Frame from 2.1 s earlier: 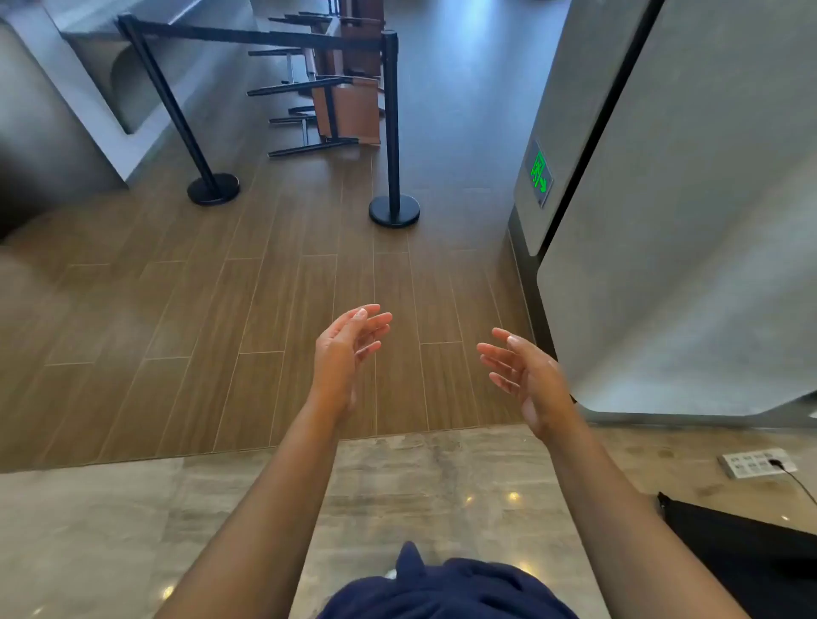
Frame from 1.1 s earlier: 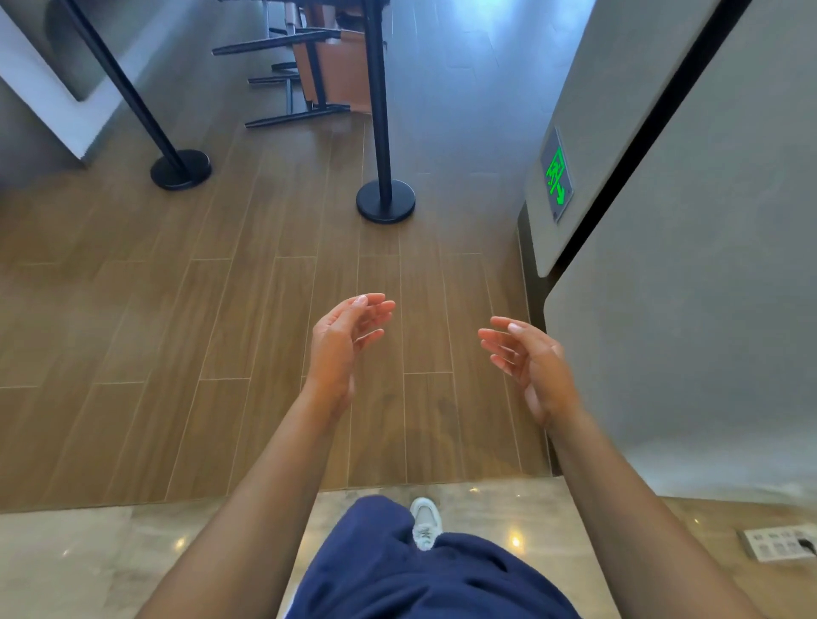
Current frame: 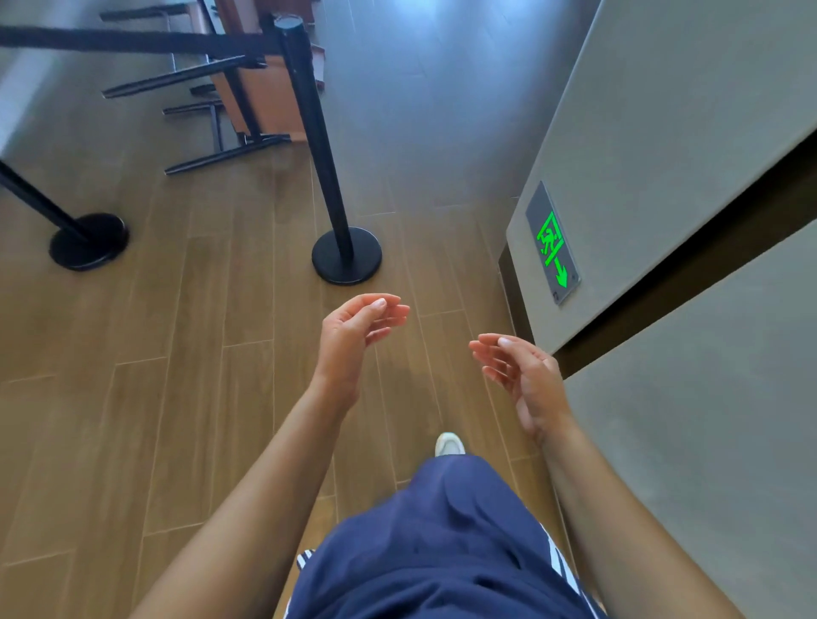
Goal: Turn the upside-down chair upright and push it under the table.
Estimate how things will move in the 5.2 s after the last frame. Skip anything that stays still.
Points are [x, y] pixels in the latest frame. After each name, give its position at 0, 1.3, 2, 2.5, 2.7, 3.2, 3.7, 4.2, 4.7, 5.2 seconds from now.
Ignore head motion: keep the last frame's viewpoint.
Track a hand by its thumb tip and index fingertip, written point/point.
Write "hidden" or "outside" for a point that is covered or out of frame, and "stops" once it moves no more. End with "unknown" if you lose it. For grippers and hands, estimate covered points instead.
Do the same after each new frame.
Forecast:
left hand: [382, 300]/[401, 299] [422, 56]/[430, 54] outside outside outside outside outside outside outside outside
right hand: [498, 338]/[480, 335] [505, 90]/[493, 86] [482, 33]/[473, 24] outside outside outside outside outside outside outside

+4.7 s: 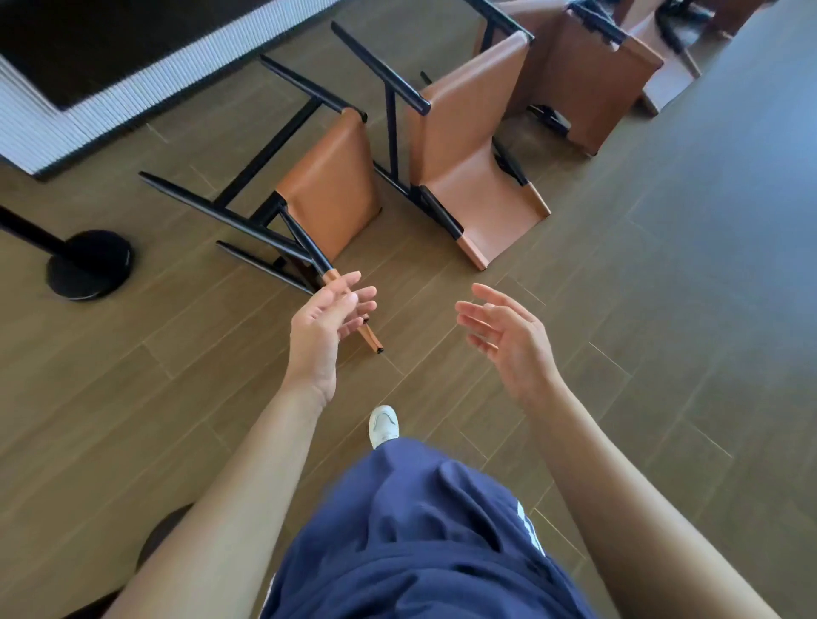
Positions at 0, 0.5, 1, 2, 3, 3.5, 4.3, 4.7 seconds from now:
left hand: [350, 297]/[361, 276] [329, 253]/[339, 240] [353, 260]/[361, 248] [374, 335]/[368, 328] [374, 322]/[365, 321] [368, 322]/[364, 320] [361, 326]/[367, 323] [342, 304]/[347, 297]
right hand: [479, 311]/[469, 288] [434, 248]/[423, 232] [411, 258]/[399, 251] [408, 329]/[401, 326] [379, 339]/[372, 344] [371, 337]/[365, 335] [374, 337]/[370, 334] [365, 315]/[360, 315]

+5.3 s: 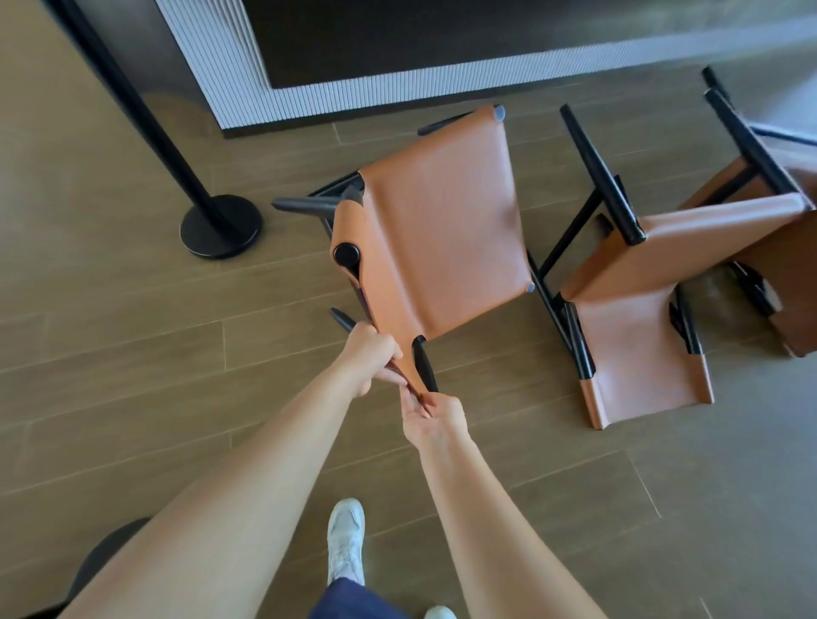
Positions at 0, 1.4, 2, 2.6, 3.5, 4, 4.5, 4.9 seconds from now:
tan leather chair with black legs: [428, 236] [317, 70] [275, 26] [257, 11] [263, 16] outside outside outside
left hand: [392, 351]/[390, 334] [258, 100]/[274, 102] [223, 37]/[243, 37] [210, 29]/[233, 39] [218, 24]/[227, 40] [225, 5]/[232, 1] outside outside
right hand: [417, 389]/[408, 380] [298, 149]/[300, 139] [253, 74]/[265, 70] [236, 49]/[255, 59] [252, 66]/[256, 70] [277, 48]/[276, 38] [329, 7]/outside outside

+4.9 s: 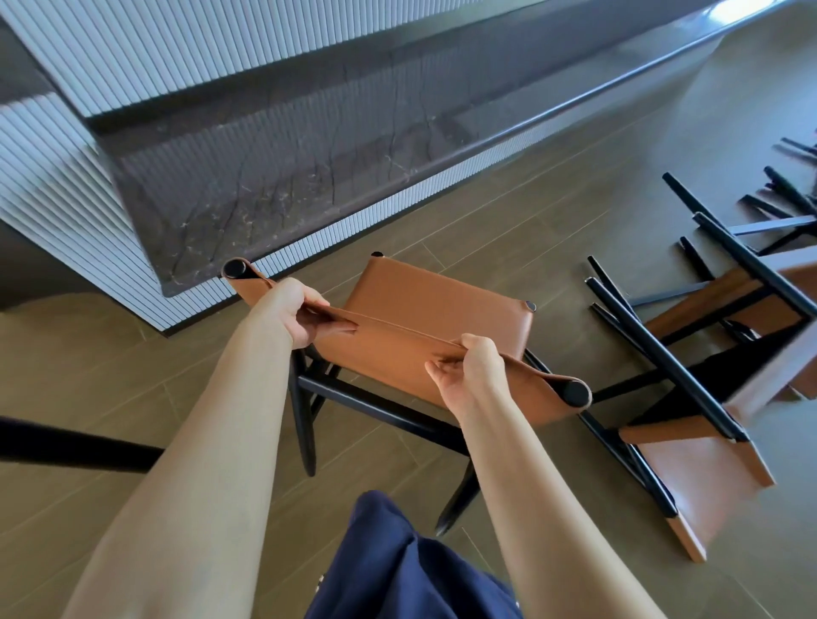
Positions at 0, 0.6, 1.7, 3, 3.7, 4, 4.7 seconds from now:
tan leather chair with black legs: [428, 327] [440, 294] [388, 253] [337, 274] [330, 270] stops
left hand: [324, 314]/[333, 304] [372, 231]/[373, 225] [301, 148]/[301, 135] [309, 289]/[303, 279] [309, 278]/[320, 286] [335, 275]/[348, 271] [455, 329]/[476, 321]
right hand: [451, 344]/[445, 338] [494, 246]/[496, 251] [423, 135]/[427, 128] [402, 256]/[397, 248] [440, 236]/[432, 239] [469, 244]/[456, 242] [622, 381]/[603, 365]

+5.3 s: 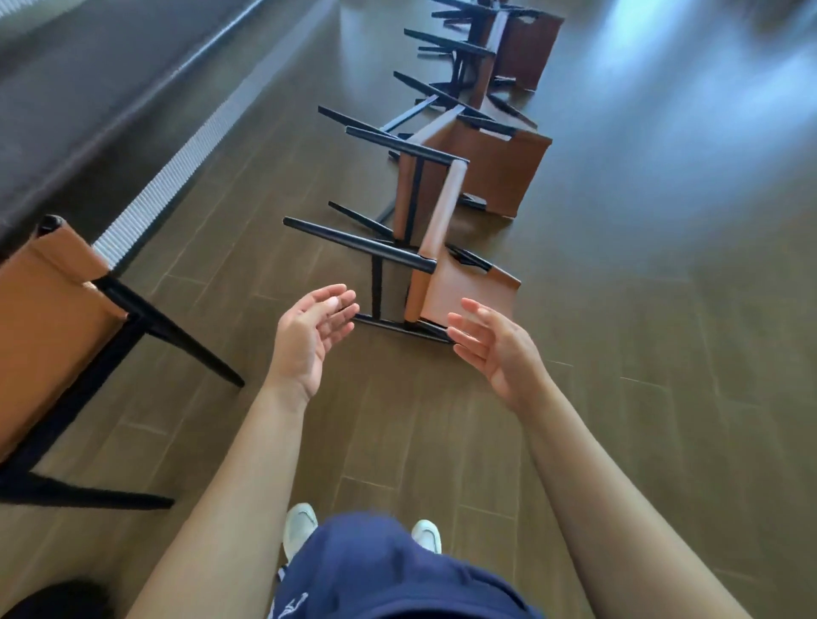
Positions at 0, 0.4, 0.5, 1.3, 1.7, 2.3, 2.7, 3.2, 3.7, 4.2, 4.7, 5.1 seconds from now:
left hand: [340, 304]/[352, 291] [485, 274]/[498, 263] [513, 259]/[526, 251] [659, 178]/[668, 170] [701, 170]/[710, 162] [668, 129]/[672, 121] [658, 101]/[660, 93] [653, 102]/[649, 95] [630, 147]/[621, 142] [568, 222]/[564, 215] [523, 266]/[520, 261] [510, 283]/[507, 277]
right hand: [483, 311]/[466, 304] [620, 309]/[601, 300] [643, 297]/[626, 289] [777, 201]/[759, 197] [815, 177]/[796, 175] [750, 118]/[737, 118] [713, 89]/[700, 92] [656, 91]/[647, 97] [628, 131]/[621, 137] [568, 205]/[564, 211] [520, 257]/[517, 262] [506, 272]/[504, 277]

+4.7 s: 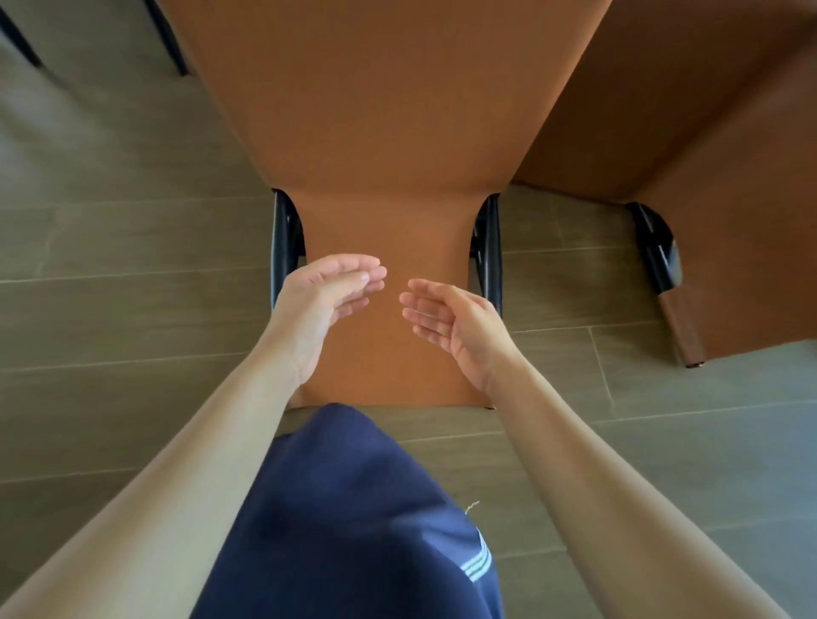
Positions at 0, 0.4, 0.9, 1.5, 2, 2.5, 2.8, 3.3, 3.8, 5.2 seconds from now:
tan leather chair with black legs: [386, 140] [386, 140] [386, 140] [386, 140] [386, 140] [388, 197] [388, 195] [387, 178] [381, 137] outside
left hand: [362, 277]/[377, 262] [363, 304]/[378, 294] [376, 371]/[386, 366] [377, 411]/[392, 391] [370, 416]/[382, 392] [370, 412]/[383, 386] [375, 412]/[387, 373] [356, 404]/[378, 370] [345, 385]/[371, 349] outside
right hand: [428, 287]/[409, 284] [415, 303]/[400, 303] [420, 369]/[407, 368] [425, 399]/[408, 403] [420, 393]/[406, 402] [410, 388]/[408, 401] [411, 385]/[407, 398] [410, 380]/[405, 387] [420, 382]/[410, 386] outside

